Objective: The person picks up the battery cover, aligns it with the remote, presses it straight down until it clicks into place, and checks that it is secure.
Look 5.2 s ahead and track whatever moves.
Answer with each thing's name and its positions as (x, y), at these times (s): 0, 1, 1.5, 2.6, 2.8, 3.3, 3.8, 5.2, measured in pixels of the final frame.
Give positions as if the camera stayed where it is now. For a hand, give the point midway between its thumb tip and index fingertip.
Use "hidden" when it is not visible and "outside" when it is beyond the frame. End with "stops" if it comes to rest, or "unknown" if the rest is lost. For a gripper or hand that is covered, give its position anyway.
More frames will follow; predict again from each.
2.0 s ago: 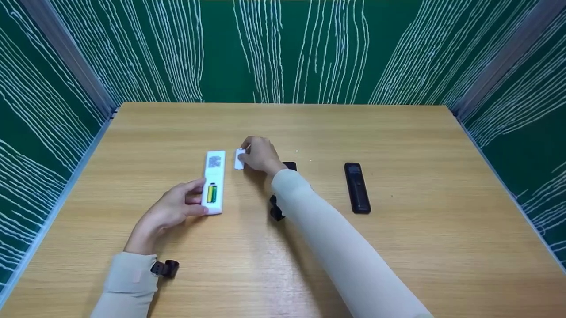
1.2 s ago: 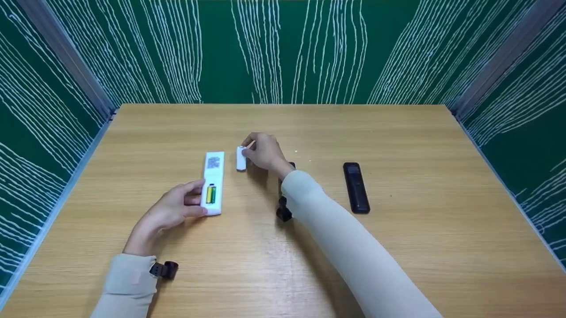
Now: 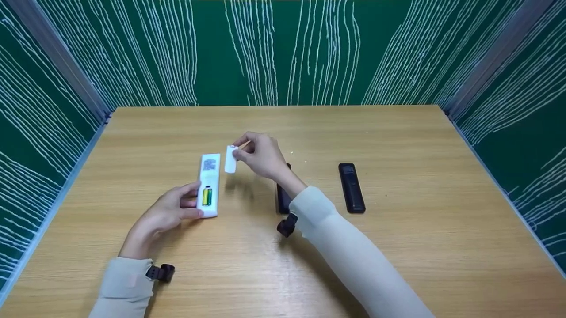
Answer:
small white battery cover: (231, 159) (223, 176) (217, 181) (210, 190) (209, 190) (207, 193) stops
right hand: (246, 148) (238, 165) (232, 170) (224, 178) (223, 179) (221, 181) stops

